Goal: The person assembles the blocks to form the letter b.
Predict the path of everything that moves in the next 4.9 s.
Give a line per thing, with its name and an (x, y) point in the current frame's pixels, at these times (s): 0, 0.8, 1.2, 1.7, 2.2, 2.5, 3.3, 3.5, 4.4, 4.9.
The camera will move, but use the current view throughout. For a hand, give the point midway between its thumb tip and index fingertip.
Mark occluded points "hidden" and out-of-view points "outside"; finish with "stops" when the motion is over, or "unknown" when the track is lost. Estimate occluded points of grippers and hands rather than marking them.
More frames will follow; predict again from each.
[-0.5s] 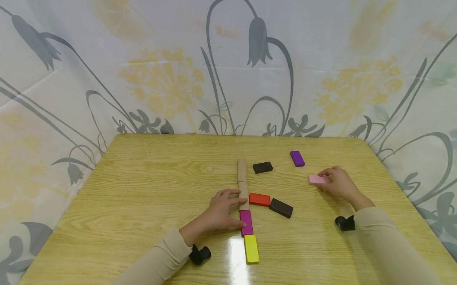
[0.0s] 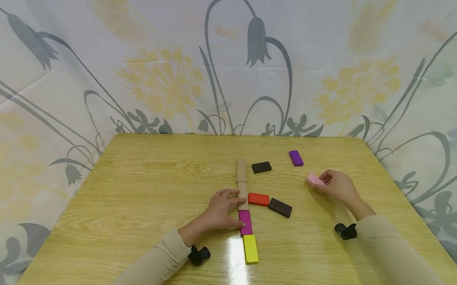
pink block: (316, 181) (311, 198) (309, 209) (304, 217) (299, 221) stops
right hand: (317, 183) (310, 198) (308, 208) (303, 218) (298, 221) (296, 220) (295, 215) (291, 206) (286, 204) (290, 192)

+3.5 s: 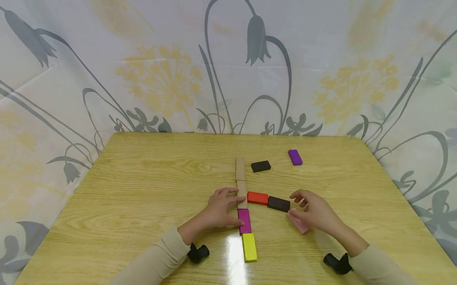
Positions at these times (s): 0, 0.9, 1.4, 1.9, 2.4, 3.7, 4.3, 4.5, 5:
purple block: (295, 158) (295, 158) (295, 158) (295, 158) (295, 157) (296, 168) (297, 175) (297, 178) (300, 186)
right hand: (290, 205) (285, 203) (289, 190) (296, 171) (300, 161) (295, 172) (295, 175) (296, 178) (299, 188)

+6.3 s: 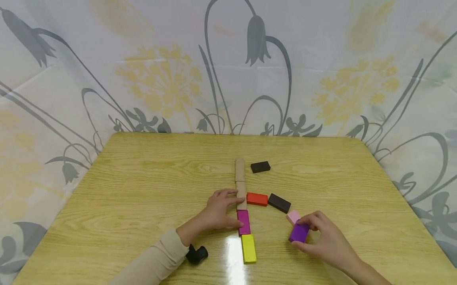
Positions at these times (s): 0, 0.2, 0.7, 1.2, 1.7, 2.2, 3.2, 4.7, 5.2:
purple block: (299, 232) (296, 240) (297, 244) stops
right hand: (295, 234) (292, 240) (296, 249) (298, 246) (297, 231) (290, 191) (269, 166) (266, 175) (269, 175)

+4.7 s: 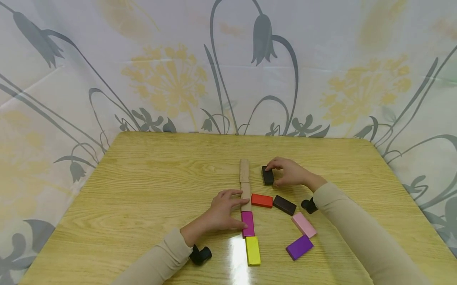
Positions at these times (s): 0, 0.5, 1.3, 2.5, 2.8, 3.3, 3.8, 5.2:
black block: (268, 175) (271, 172) (270, 214) (271, 239) (271, 240) (270, 240) (271, 240) (272, 248)
right hand: (271, 176) (274, 176) (275, 216) (270, 235) (272, 232) (272, 233) (273, 232) (273, 240)

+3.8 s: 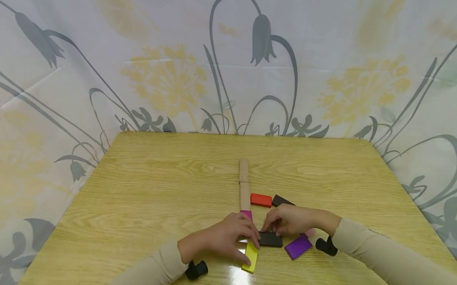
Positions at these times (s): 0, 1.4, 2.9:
black block: (270, 239) (271, 247) (269, 251)
left hand: (256, 255) (254, 252) (251, 232)
right hand: (271, 231) (272, 240) (300, 252)

